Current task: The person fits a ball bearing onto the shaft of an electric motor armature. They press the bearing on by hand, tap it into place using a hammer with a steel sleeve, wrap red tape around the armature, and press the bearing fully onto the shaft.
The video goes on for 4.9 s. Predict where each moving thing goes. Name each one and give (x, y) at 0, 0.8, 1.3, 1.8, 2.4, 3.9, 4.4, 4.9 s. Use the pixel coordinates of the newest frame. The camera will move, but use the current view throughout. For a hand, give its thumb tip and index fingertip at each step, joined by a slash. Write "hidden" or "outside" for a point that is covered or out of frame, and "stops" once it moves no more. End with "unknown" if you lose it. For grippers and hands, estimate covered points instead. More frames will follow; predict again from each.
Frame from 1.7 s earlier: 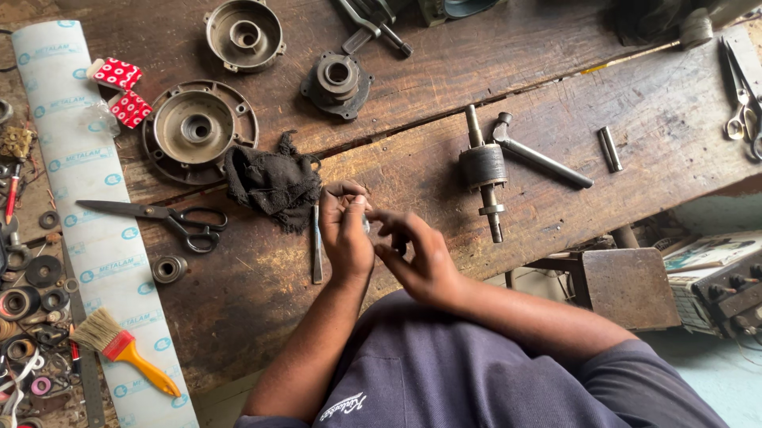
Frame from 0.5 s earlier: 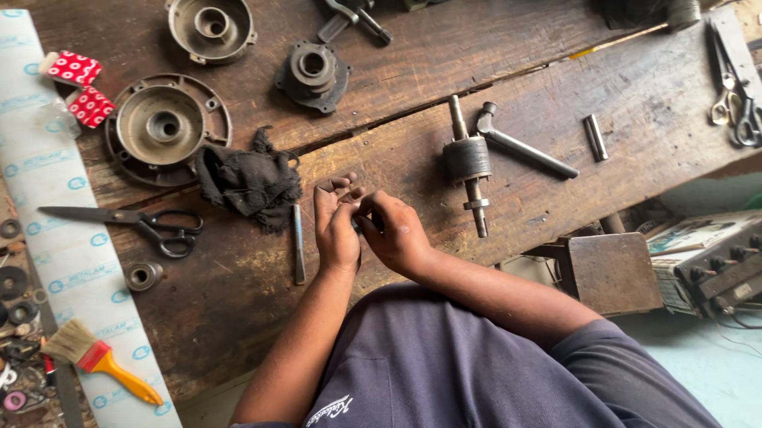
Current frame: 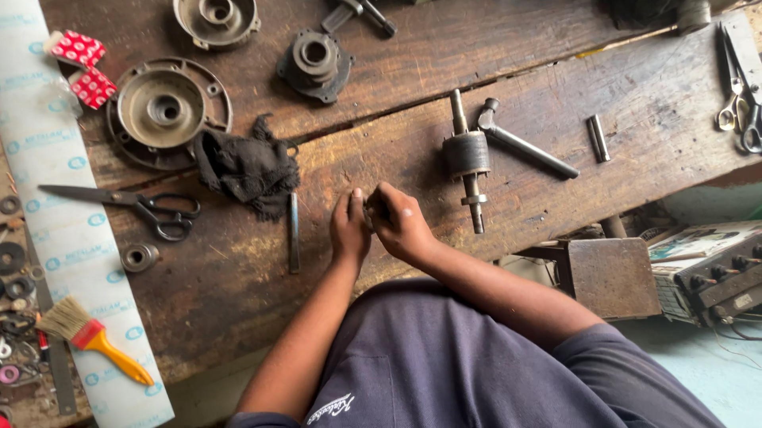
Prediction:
black-sealed ball bearing: (370, 212) (436, 207) (451, 213) (432, 230) (417, 232) (342, 222) (355, 220) (378, 231)
clear plastic wrapper: hidden hidden hidden (439, 230) hidden (340, 223) (353, 220) (375, 233)
left hand: (355, 186)/(363, 195) (418, 186)/(422, 184) (422, 187)/(431, 191) (405, 216)/(409, 206) (390, 207)/(393, 209) (330, 193)/(340, 189) (329, 192)/(358, 181) (364, 204)/(383, 200)
right hand: (373, 209)/(379, 206) (449, 213)/(448, 203) (467, 234)/(450, 210) (487, 236)/(470, 206) (449, 269)/(432, 242) (401, 211)/(396, 204) (391, 210)/(375, 197) (398, 244)/(383, 232)

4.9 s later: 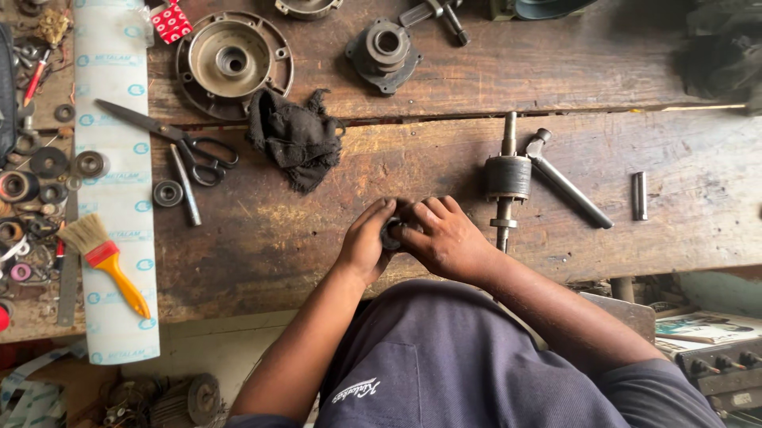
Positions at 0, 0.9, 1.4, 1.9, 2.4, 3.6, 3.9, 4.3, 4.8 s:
black-sealed ball bearing: (394, 233) (427, 274) (438, 290) (433, 237) (403, 200) (556, 262) (662, 271) (728, 262) (703, 222)
clear plastic wrapper: (392, 234) (424, 302) (438, 306) (433, 260) (373, 213) (333, 225) stops
left hand: (387, 204)/(406, 205) (425, 331)/(418, 300) (439, 325)/(418, 300) (438, 268)/(419, 260) (381, 215)/(369, 212) (525, 273)/(532, 223) (640, 284)/(620, 206) (720, 277)/(682, 196) (677, 236)/(660, 191)
right hand: (411, 251)/(399, 236) (448, 307)/(446, 288) (464, 311)/(464, 290) (455, 270)/(460, 247) (429, 211)/(432, 173) (555, 292)/(613, 222) (647, 294)/outside (722, 281)/outside (708, 246)/(729, 227)

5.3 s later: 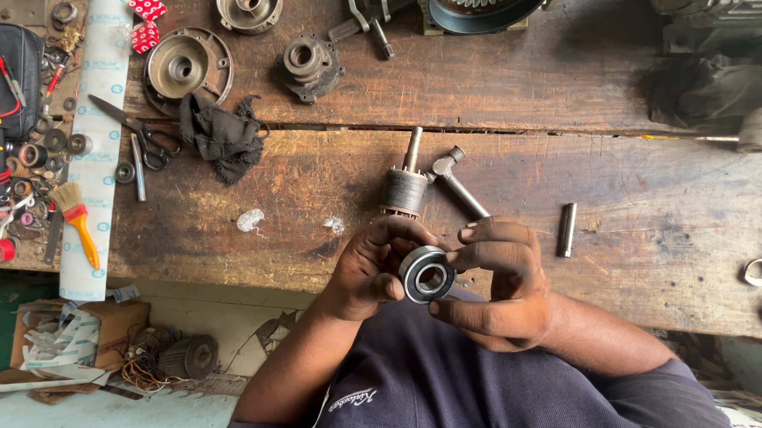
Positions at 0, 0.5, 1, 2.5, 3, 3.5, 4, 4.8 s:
black-sealed ball bearing: (427, 276) (424, 278) (423, 284) (450, 265) (465, 236) (431, 213) (440, 231) (446, 233)
left hand: (396, 289)/(427, 238) (388, 284)/(428, 241) (389, 294)/(424, 249) (437, 264)/(434, 236) (446, 229)/(449, 219) (413, 216)/(432, 210) (431, 225)/(445, 231) (435, 243)/(453, 244)
right hand: (427, 315)/(436, 310) (441, 308)/(452, 293) (443, 310)/(454, 274) (442, 286)/(441, 239) (464, 258)/(472, 209) (447, 254)/(457, 213) (441, 251)/(440, 202) (443, 259)/(452, 210)

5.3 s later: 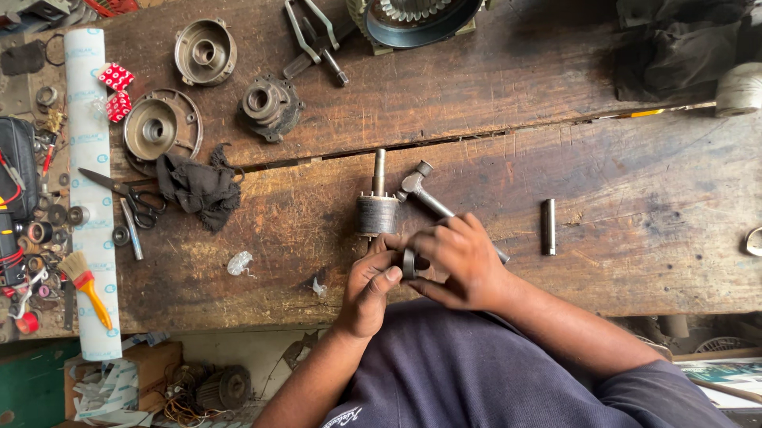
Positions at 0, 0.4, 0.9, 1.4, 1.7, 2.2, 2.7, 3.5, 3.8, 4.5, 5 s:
black-sealed ball bearing: (410, 263) (422, 249) (444, 232) (429, 244) (384, 259) (252, 264) (263, 256) (273, 249) (292, 253) (265, 252) (270, 261)
motor armature with steel shaft: (377, 214) (377, 214) (374, 211) (301, 229) (300, 242) (289, 250) (285, 256) (288, 251) (282, 258) (253, 256) (268, 261)
left hand: (392, 272)/(418, 268) (387, 251)/(403, 239) (397, 223)/(357, 186) (335, 240)/(279, 212) (334, 254)/(279, 223) (318, 268)/(275, 227) (309, 277)/(276, 229) (309, 270)/(277, 224) (307, 283)/(271, 232) (227, 281)/(249, 212) (247, 270)/(267, 238)
right hand: (410, 287)/(408, 239) (420, 274)/(417, 225) (435, 256)/(444, 211) (420, 269)/(424, 220) (377, 288)/(378, 232) (268, 278)/(232, 241) (271, 280)/(254, 232) (278, 273)/(269, 227) (271, 293)/(264, 225) (271, 275)/(272, 227) (278, 278)/(290, 240)

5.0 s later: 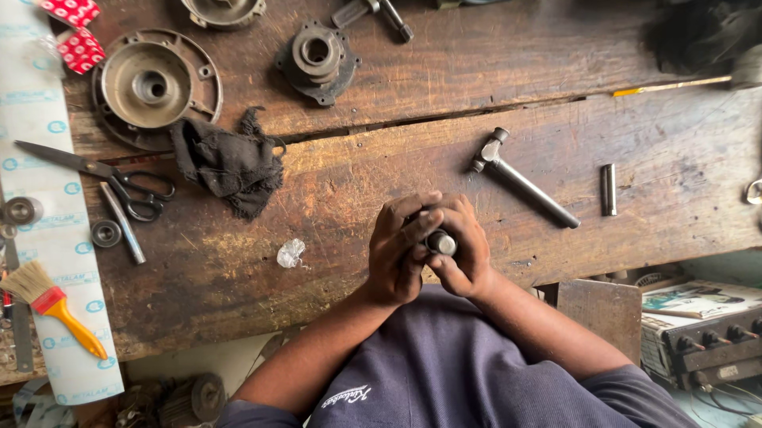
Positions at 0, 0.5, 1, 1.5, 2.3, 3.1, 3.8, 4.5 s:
black-sealed ball bearing: (431, 238) (438, 237) (421, 218) (433, 206) (421, 214) (429, 224) hidden hidden
motor armature with steel shaft: (429, 238) (436, 238) (424, 230) (419, 215) (419, 227) (427, 235) stops
slim steel chisel: (123, 222) (123, 222) (123, 222) (123, 222) (235, 234) (475, 203) (491, 217) (463, 201)
left hand: (425, 249)/(441, 211) (424, 255)/(438, 199) (432, 247)/(437, 195) (167, 237)/(126, 239) (187, 223)/(187, 206) (510, 235)/(546, 185) (526, 247)/(562, 206) (478, 228)/(480, 226)
right hand: (432, 257)/(431, 214) (432, 251)/(431, 204) (411, 249)/(437, 173) (412, 247)/(430, 175) (407, 254)/(428, 186) (410, 256)/(427, 187) (411, 255)/(431, 191) (412, 253)/(427, 196)

